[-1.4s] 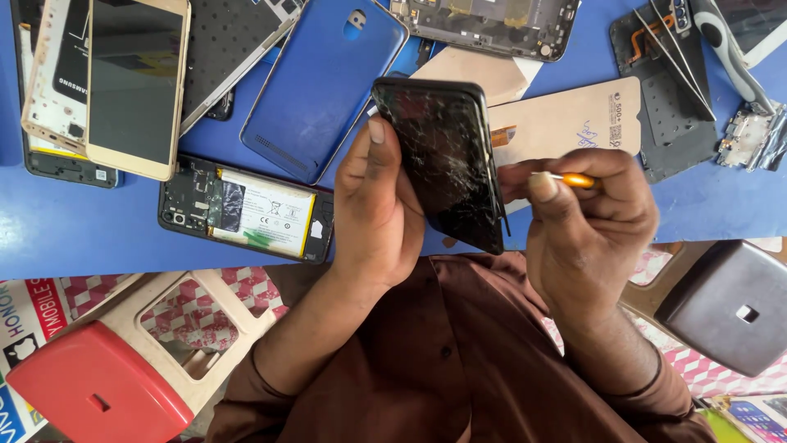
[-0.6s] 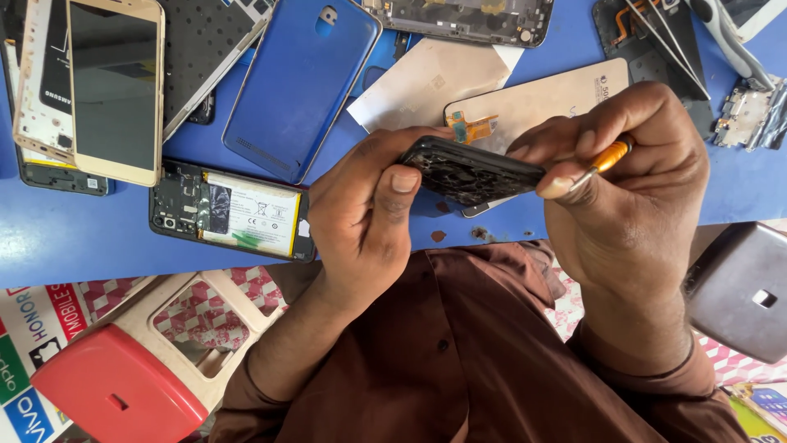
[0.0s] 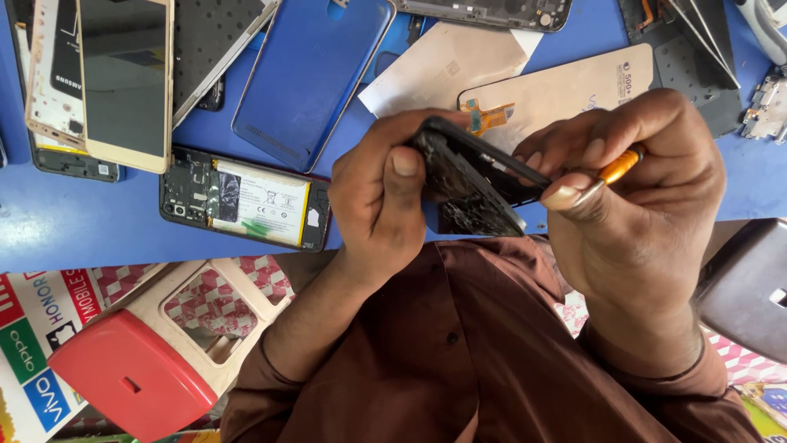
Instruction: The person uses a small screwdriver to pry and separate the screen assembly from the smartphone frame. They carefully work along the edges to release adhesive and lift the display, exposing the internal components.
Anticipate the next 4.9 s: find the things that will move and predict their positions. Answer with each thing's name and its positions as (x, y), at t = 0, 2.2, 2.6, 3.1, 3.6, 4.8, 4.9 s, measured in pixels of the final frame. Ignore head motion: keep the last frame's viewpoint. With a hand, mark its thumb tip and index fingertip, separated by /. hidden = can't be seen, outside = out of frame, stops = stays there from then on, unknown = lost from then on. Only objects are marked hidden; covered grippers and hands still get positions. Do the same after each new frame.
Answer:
cracked black smartphone with exposed battery: (473, 182) (409, 163) (381, 168) (407, 175) (404, 179) (374, 180) (374, 176)
small orange screwdriver: (619, 166) hidden (568, 167) (544, 178) (527, 180) (492, 212) (493, 210)
thin black plastic phone rim: (492, 153) (463, 142) (440, 140) (471, 155) (471, 161) (453, 185) (457, 181)
left hand: (406, 157)/(444, 120) (321, 106)/(426, 108) (283, 114)/(394, 105) (293, 114)/(430, 115) (285, 120)/(431, 129) (270, 118)/(414, 140) (272, 119)/(410, 139)
right hand: (563, 180)/(600, 162) (566, 79)/(590, 55) (559, 184)/(574, 129) (517, 182)/(535, 161) (513, 188)/(517, 165) (479, 227)/(485, 207) (482, 220)/(484, 205)

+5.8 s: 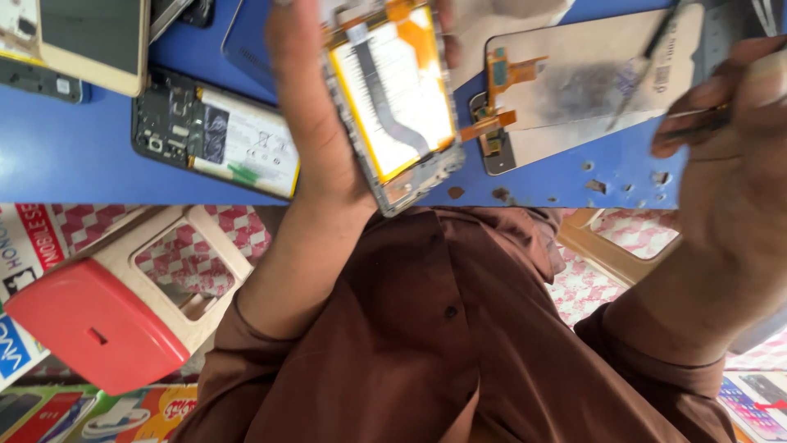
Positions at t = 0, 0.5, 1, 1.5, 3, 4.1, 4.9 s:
cracked black smartphone with exposed battery: (387, 86) (303, 98) (356, 141) (532, 135) (402, 72) (526, 119) (777, 148)
small orange screwdriver: (707, 117) outside outside outside (635, 189) (652, 164) hidden
thin black plastic phone rim: (658, 49) outside outside outside hidden hidden hidden
beige display panel with blue handwriting: (590, 71) (590, 71) (590, 71) (590, 71) (590, 71) (590, 71) (606, 62)
left hand: (277, 18)/(402, 37) (176, 69)/outside (341, 196)/(310, 51) (555, 179)/(550, 63) (356, 83)/(361, 80) (509, 232)/(503, 189) (521, 176)/(512, 127)
right hand: (749, 110)/(718, 117) outside outside outside (517, 172)/(569, 107) (569, 137)/(611, 76) outside

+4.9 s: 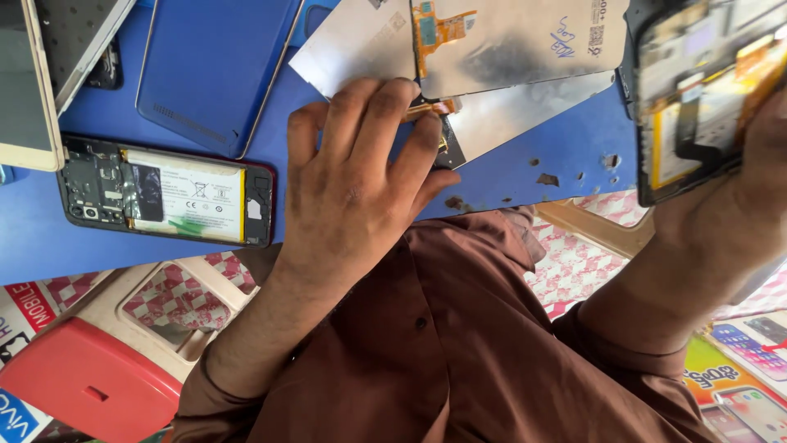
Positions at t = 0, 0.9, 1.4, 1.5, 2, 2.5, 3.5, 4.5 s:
cracked black smartphone with exposed battery: (707, 98) (458, 160) (448, 135) (447, 129) (461, 120) (452, 128) stops
small orange screwdriver: hidden (601, 129) (618, 96) (649, 95) (750, 132) hidden hidden hidden
beige display panel with blue handwriting: (519, 39) (500, 47) stops
left hand: (453, 170)/(427, 124) (445, 219)/(372, 60) (421, 184)/(365, 85) (422, 183)/(365, 81) (436, 184)/(377, 71) (367, 198)/(310, 90) (345, 292)/(333, 281) (408, 217)/(363, 125)
right hand: (783, 107)/(753, 81) (522, 109)/(541, 65) (551, 85)/(572, 37) (587, 79)/(617, 44) (769, 141)/(763, 85) (646, 92)/(646, 91) (585, 120)/(617, 99) (572, 126)/(622, 85)

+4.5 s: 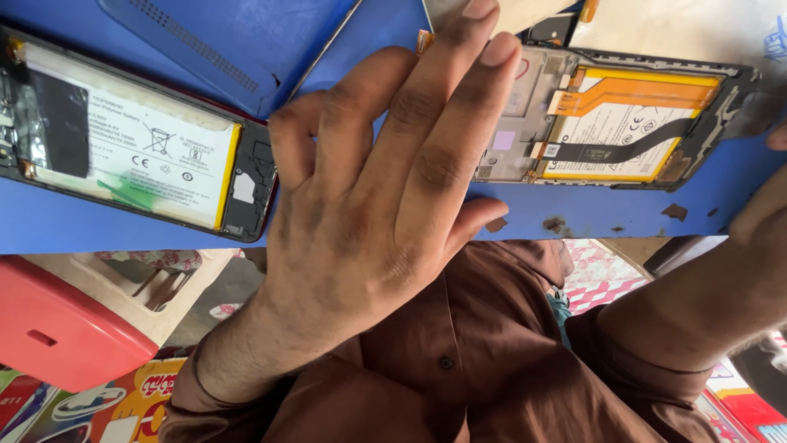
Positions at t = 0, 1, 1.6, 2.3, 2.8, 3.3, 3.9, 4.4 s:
cracked black smartphone with exposed battery: (603, 118) (624, 146) (596, 195) (628, 165) (754, 152) (568, 261) (601, 217) (588, 160)
small orange screwdriver: hidden hidden hidden (669, 266) outside (663, 335) outside outside
left hand: (479, 221)/(475, 80) (472, 225)/(494, 113) (455, 238)/(443, 163) (447, 244)/(405, 180) (485, 250)/(496, 188) (510, 284)/(426, 112) (487, 245)/(516, 130) (474, 226)/(528, 122)
right hand: (719, 132)/outside (691, 143)/outside (654, 175)/outside (641, 199)/(725, 149) outside (601, 245)/(618, 259) (710, 264)/outside outside

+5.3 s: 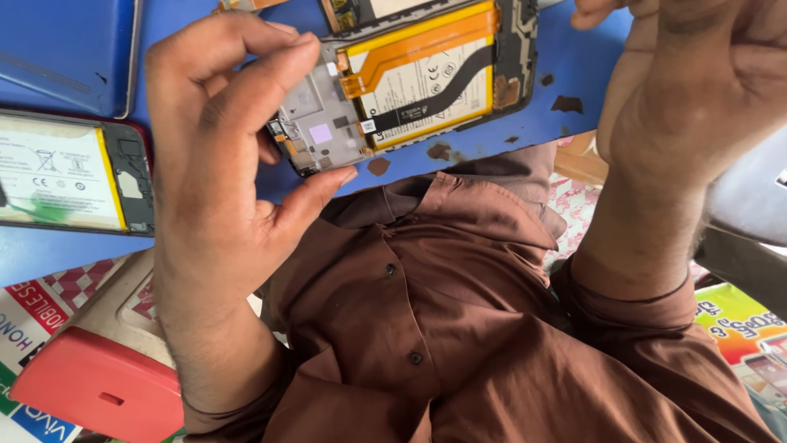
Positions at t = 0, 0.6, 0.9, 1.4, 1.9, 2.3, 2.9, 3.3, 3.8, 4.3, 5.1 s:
cracked black smartphone with exposed battery: (400, 80) (398, 89) (397, 89) (394, 83) (406, 81) (409, 80) (404, 76) (398, 81) (400, 85) (406, 94) (383, 112)
small orange screwdriver: hidden hidden (640, 33) (646, 28) (678, 22) (688, 11) (681, 2) outside outside outside outside
left hand: (348, 176)/(293, 74) (341, 177)/(285, 72) (340, 180)/(281, 58) (337, 181)/(283, 64) (351, 176)/(308, 60) (359, 173)/(312, 48) (365, 176)/(311, 48) (359, 184)/(347, 90) (355, 186)/(351, 92) (359, 193)/(353, 105) (448, 198)/(350, 58)
right hand: outside/(649, 16) outside/(633, 38) (627, 34)/(639, 16) (621, 32)/(653, 2) (634, 26)/(661, 6) (634, 15)/outside (625, 11)/outside outside outside outside outside

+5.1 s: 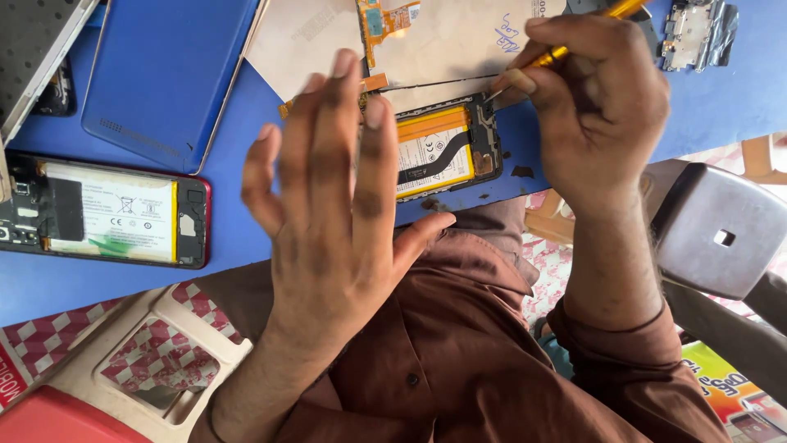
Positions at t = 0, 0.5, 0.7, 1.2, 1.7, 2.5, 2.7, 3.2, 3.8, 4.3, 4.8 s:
cracked black smartphone with exposed battery: (412, 150) (412, 149) (409, 148) (408, 140) (405, 139) (407, 140) (408, 140) (405, 141) (417, 140) (420, 142) (429, 137)
small orange screwdriver: (559, 52) (546, 39) (544, 34) (503, 42) (525, 30) (492, 19) (492, 24) (506, 39) (532, 59) (517, 57) (609, 100)
left hand: (456, 219)/(398, 113) (452, 205)/(449, 136) (449, 199)/(446, 138) (442, 172)/(440, 136) (440, 177)/(440, 130) (440, 170)/(434, 137) (436, 169)/(431, 137) (447, 196)/(434, 133) (450, 175)/(449, 129) (453, 189)/(449, 129) (456, 198)/(449, 137)
right hand: (539, 62)/(550, 44) (522, 49)/(537, 33) (523, 45)/(536, 33) (495, 39)/(488, 36) (504, 34)/(516, 32) (474, 31)/(475, 38) (470, 37)/(472, 45) (493, 51)/(491, 55) (509, 90)/(538, 80) (499, 90)/(544, 87) (568, 107)/(614, 87)

